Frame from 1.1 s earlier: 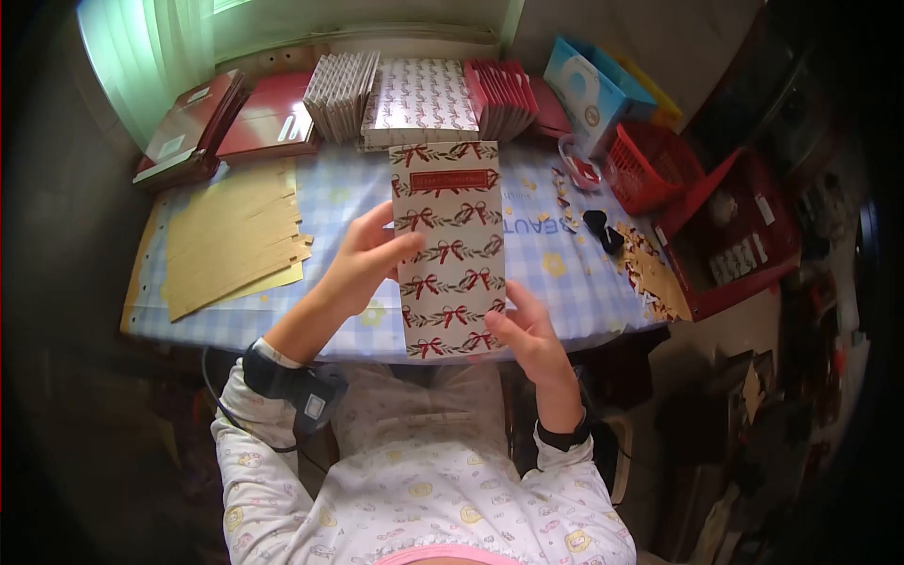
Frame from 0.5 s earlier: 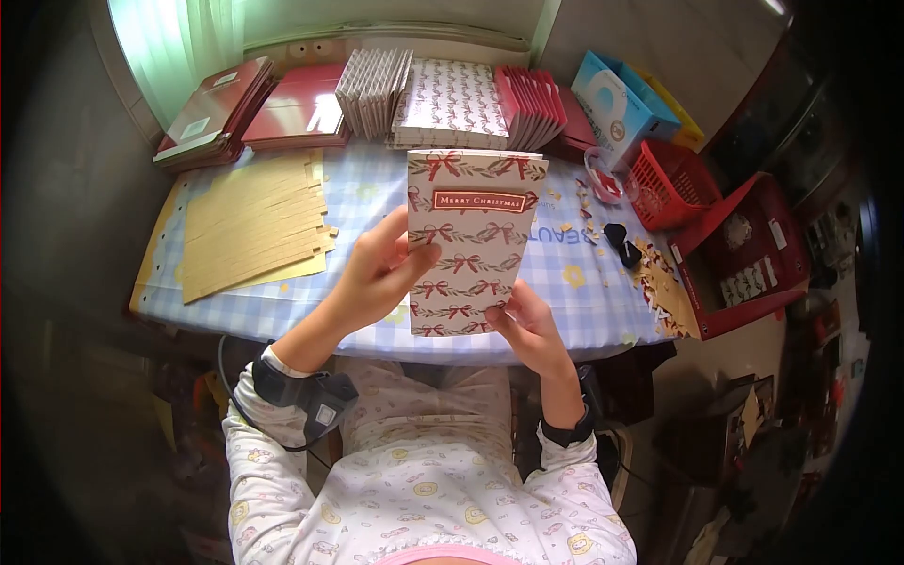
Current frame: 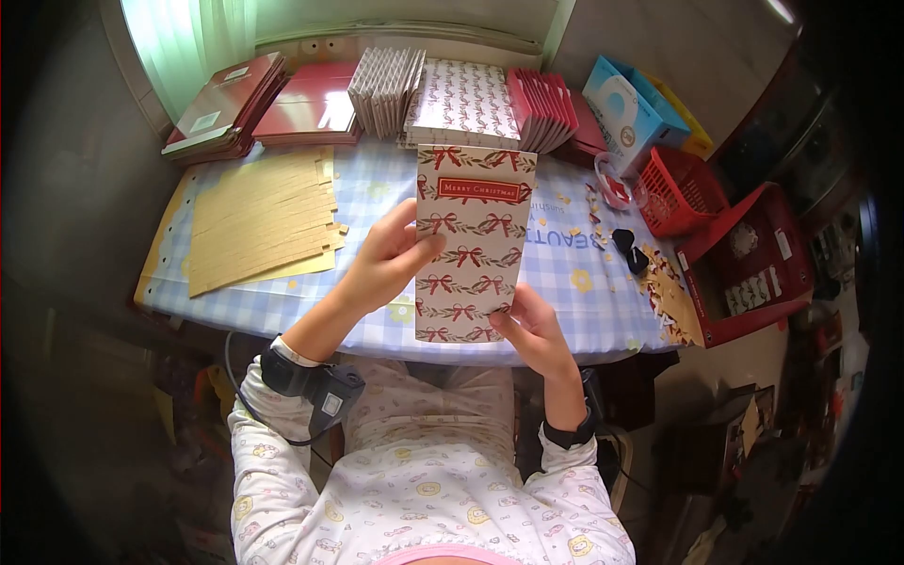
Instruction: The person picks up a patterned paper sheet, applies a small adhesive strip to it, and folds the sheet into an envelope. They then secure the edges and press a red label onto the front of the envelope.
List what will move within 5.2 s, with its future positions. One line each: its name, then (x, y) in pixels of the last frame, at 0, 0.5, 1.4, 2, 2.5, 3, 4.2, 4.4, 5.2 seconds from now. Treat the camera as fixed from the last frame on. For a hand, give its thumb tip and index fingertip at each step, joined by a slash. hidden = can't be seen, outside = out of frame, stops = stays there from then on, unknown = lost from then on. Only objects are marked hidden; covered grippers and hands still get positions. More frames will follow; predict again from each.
bow-patterned Christmas envelope with red label: (470, 246) (473, 246) (467, 270) (463, 252) (491, 233) (512, 225) (471, 275) (439, 319) (450, 295)
right hand: (489, 317)/(486, 293) (491, 316)/(486, 295) (543, 338)/(521, 272) (527, 331)/(509, 284) (500, 299)/(537, 260) (513, 292)/(558, 258) (520, 306)/(517, 287) (517, 318)/(499, 312) (493, 338)/(494, 316)

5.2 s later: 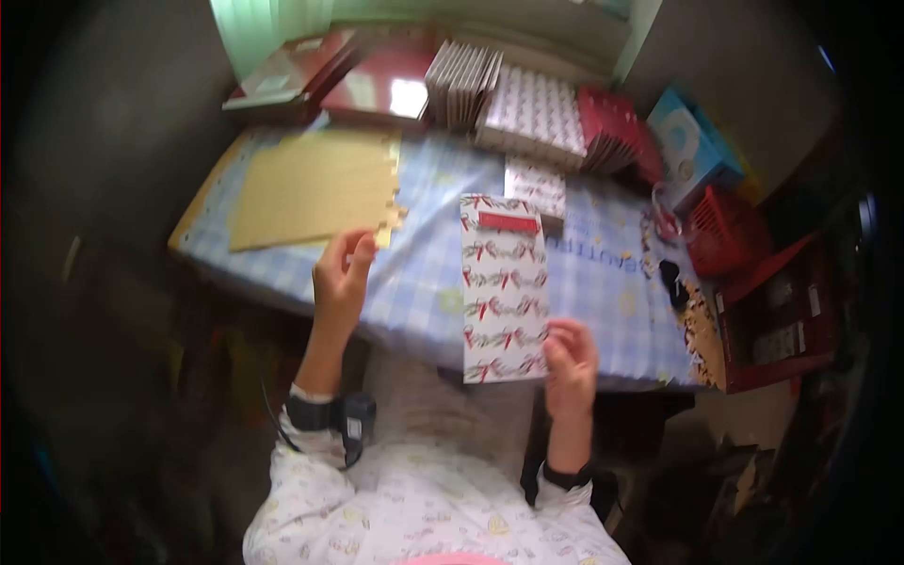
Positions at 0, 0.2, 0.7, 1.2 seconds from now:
bow-patterned Christmas envelope with red label: (504, 288) (493, 277) (489, 274) (479, 279)
left hand: (386, 238)/(381, 227) (424, 234)/(417, 215) (452, 214)/(455, 196) (464, 217)/(447, 194)
right hand: (540, 339)/(544, 317) (524, 340)/(535, 311) (516, 335)/(520, 313) (514, 339)/(513, 317)

